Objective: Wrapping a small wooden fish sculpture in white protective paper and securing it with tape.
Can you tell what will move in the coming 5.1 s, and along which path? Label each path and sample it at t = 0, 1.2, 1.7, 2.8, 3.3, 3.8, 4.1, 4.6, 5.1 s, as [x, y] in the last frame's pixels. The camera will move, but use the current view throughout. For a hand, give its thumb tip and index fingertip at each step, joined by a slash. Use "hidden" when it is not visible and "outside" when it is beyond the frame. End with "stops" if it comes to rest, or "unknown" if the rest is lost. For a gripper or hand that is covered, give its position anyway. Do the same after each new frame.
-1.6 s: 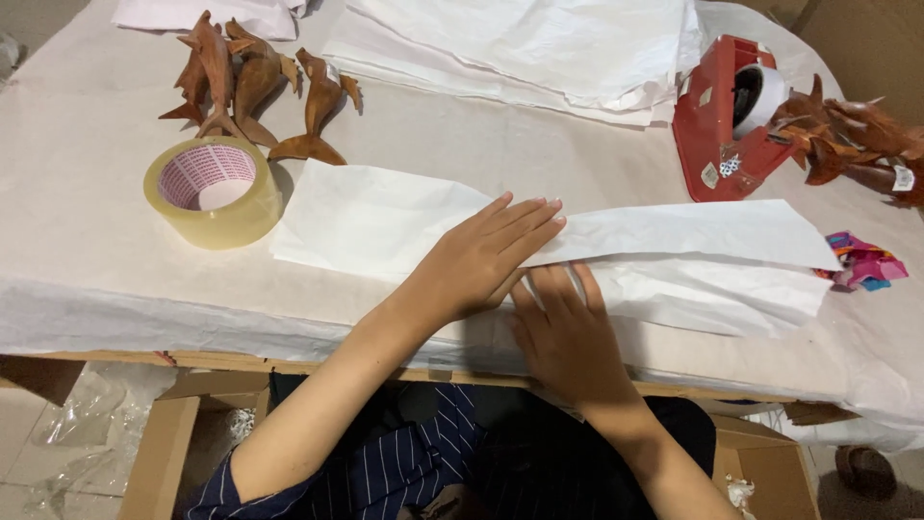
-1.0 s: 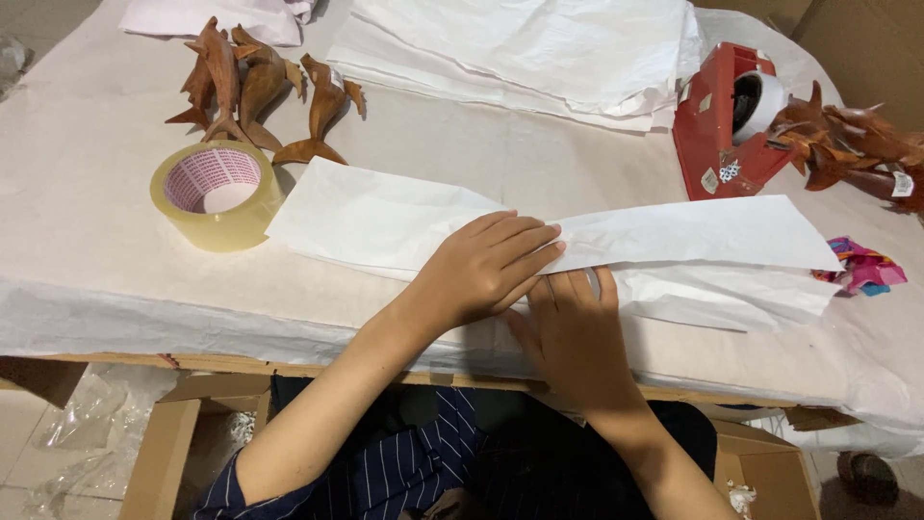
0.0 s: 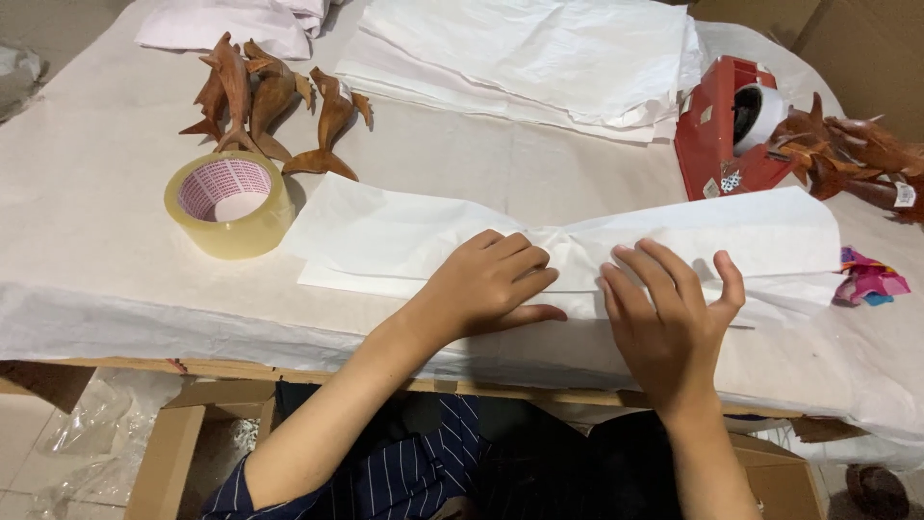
left hand: [564, 311]/[550, 276] [518, 266]/[539, 243] [528, 276]/[548, 249] [572, 367]/[601, 306] [545, 336]/[591, 319] [541, 336]/[573, 317] [525, 334]/[587, 301] [561, 369]/[574, 312] [567, 288]/[525, 339]
right hand: [607, 272]/[604, 264] [649, 359]/[628, 297] [823, 449]/[650, 332] [671, 431]/[651, 392] [646, 393]/[664, 322] [639, 370]/[604, 343] [621, 360]/[597, 339] [645, 385]/[605, 324] [627, 279]/[600, 302]

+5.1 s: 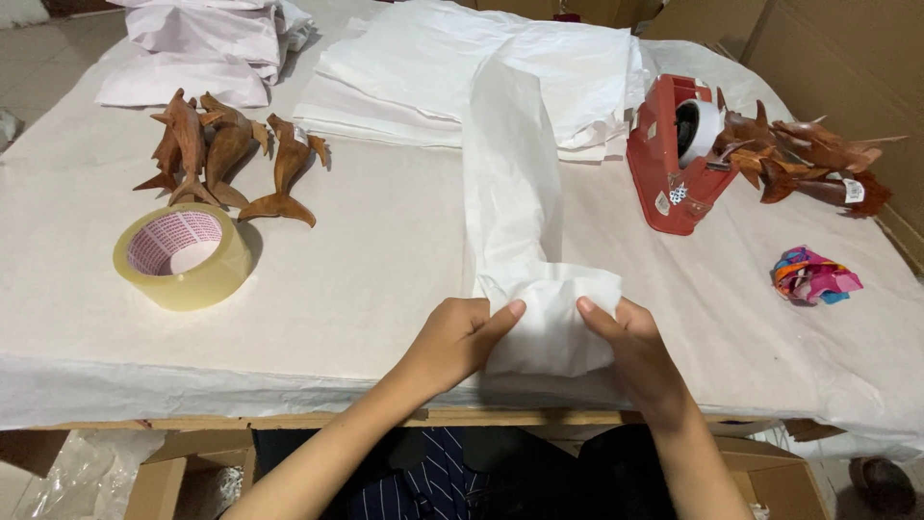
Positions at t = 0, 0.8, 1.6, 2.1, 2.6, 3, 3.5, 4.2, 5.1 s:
white paper wrapping around a wooden fish: [528, 267] [529, 271] [524, 262] [511, 269] [528, 272] [529, 275] [531, 277] [535, 276] [537, 286]
left hand: [520, 307]/[486, 360] [504, 302]/[498, 274] [510, 295]/[510, 278] [515, 213]/[455, 182] [517, 212]/[485, 232] [507, 225]/[467, 194] [518, 220]/[505, 203] [516, 224]/[507, 205] [520, 223]/[515, 206]
right hand: [579, 293]/[560, 317] [605, 298]/[590, 276] [487, 405]/[507, 312] [523, 385]/[516, 339] [517, 409]/[515, 351] [516, 403]/[517, 349] [582, 254]/[600, 208] [552, 187]/[558, 168] [521, 475]/[509, 403]

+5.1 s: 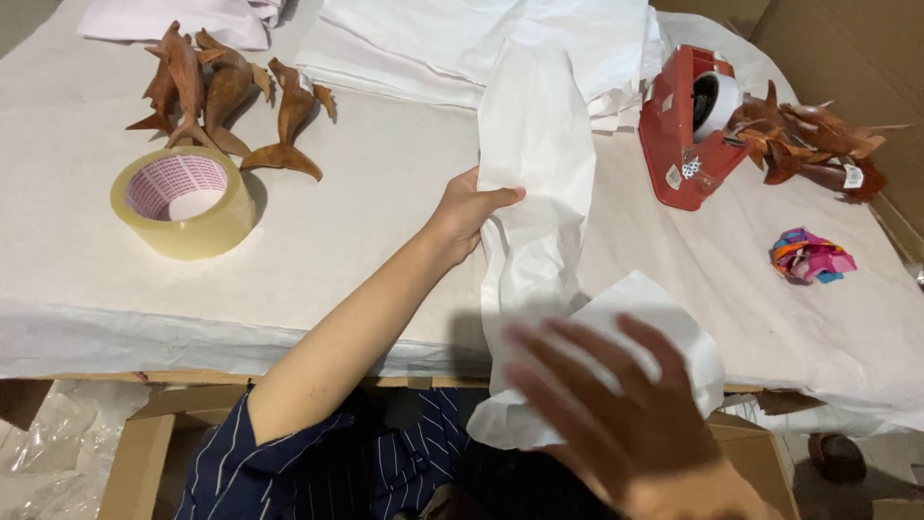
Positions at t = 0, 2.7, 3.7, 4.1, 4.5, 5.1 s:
right hand: [526, 445]/[518, 374] [568, 501]/[569, 482] [574, 401]/[551, 390] [568, 464]/[531, 444] [626, 457]/[550, 422] [573, 314]/[582, 329]

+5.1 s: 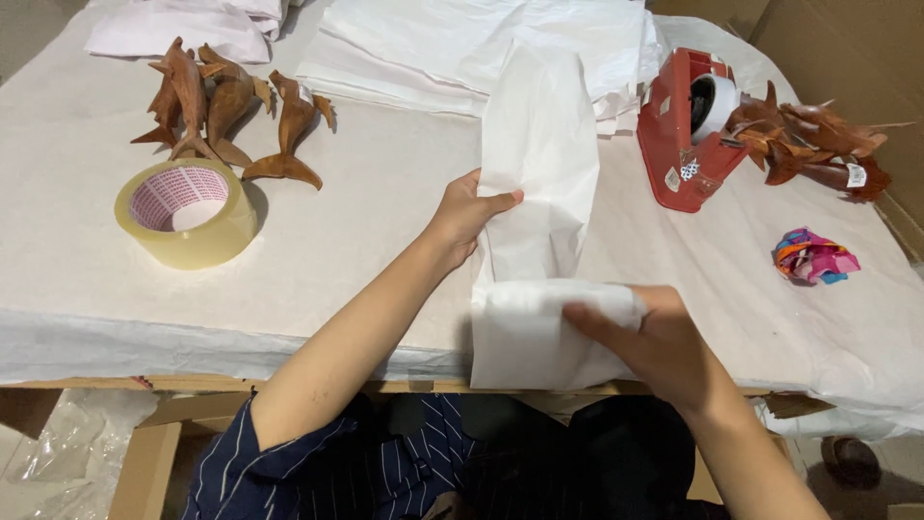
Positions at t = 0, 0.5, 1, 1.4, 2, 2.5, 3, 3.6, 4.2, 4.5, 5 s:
white paper wrapping around a wooden fish: [537, 253] [541, 251] [553, 259] [552, 267] [553, 274] [542, 281] [549, 291] [551, 290] [563, 279] [552, 274] [558, 271]
left hand: [522, 194]/[511, 176] [533, 194]/[530, 171] [499, 217]/[514, 193] [491, 259]/[516, 231] [468, 282]/[517, 248] [494, 328]/[530, 274] [561, 323]/[590, 282] [571, 336]/[565, 289] [527, 381]/[561, 315] [517, 309]/[539, 296] [508, 332]/[546, 287]
right hand: [574, 316]/[583, 332] [559, 274]/[561, 264] [571, 271]/[578, 257] [574, 249]/[586, 223] [580, 363]/[572, 321] [594, 356]/[570, 315] [566, 398]/[569, 305] [636, 397]/[618, 313] [556, 395]/[574, 302] [510, 401]/[552, 311] [595, 352]/[612, 247]

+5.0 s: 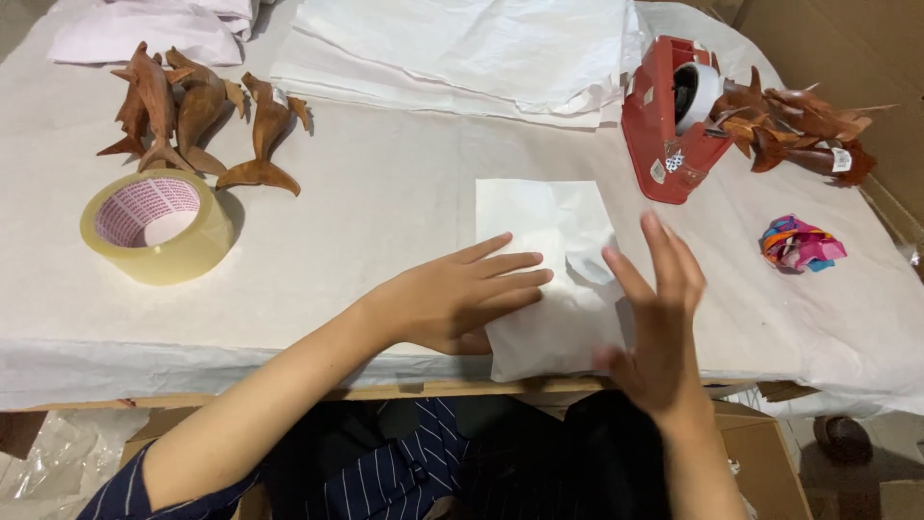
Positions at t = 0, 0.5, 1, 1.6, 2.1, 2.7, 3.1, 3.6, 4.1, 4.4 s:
left hand: [500, 341]/[536, 294] [493, 319]/[545, 287] [499, 312]/[540, 297] [502, 301]/[536, 295] [510, 317]/[539, 293] stops
right hand: [588, 364]/[602, 253] [559, 379]/[550, 301] [578, 221]/[558, 166] [561, 204]/[556, 170] [734, 129]/[727, 128] [706, 119]/[710, 119] [718, 105]/[721, 111] [743, 140]/[711, 156] [769, 122]/[693, 159] [749, 107]/[697, 149]

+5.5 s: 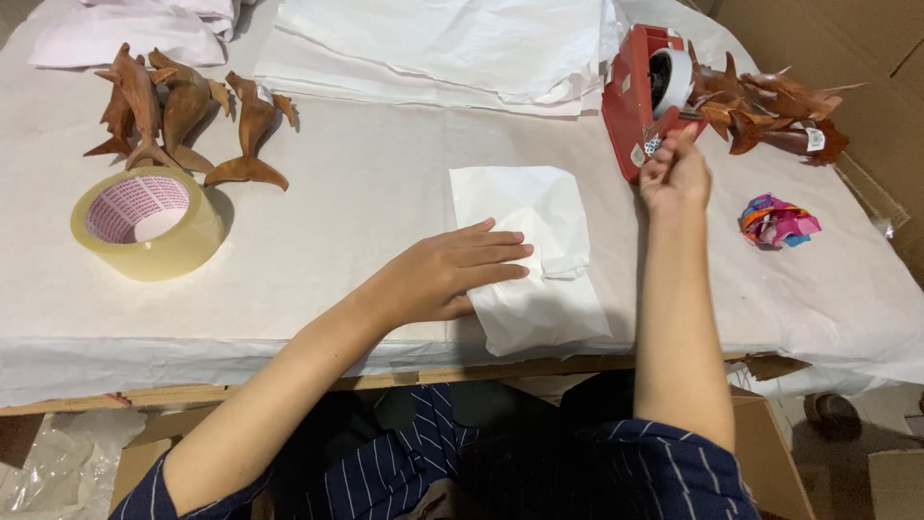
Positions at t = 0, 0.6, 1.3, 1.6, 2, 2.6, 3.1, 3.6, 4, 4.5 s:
small piece of clear tape: [689, 123] [629, 107] [612, 138] [602, 157] [615, 232] [618, 265] [616, 284] [642, 330] [638, 328] [559, 275]
left hand: [509, 304]/[528, 274] [506, 302]/[526, 271] [496, 290]/[527, 272] [494, 289]/[528, 273] [491, 287]/[526, 275] [491, 286]/[526, 274] [499, 294]/[526, 276] stops
right hand: [693, 125]/[672, 136] [645, 106]/[629, 104] [575, 149]/[630, 87] [580, 194]/[617, 170] [609, 229]/[622, 227] [596, 279]/[696, 271] [600, 308]/[691, 314] [621, 310]/[670, 339] [635, 315]/[639, 326] [570, 277]/[572, 272]

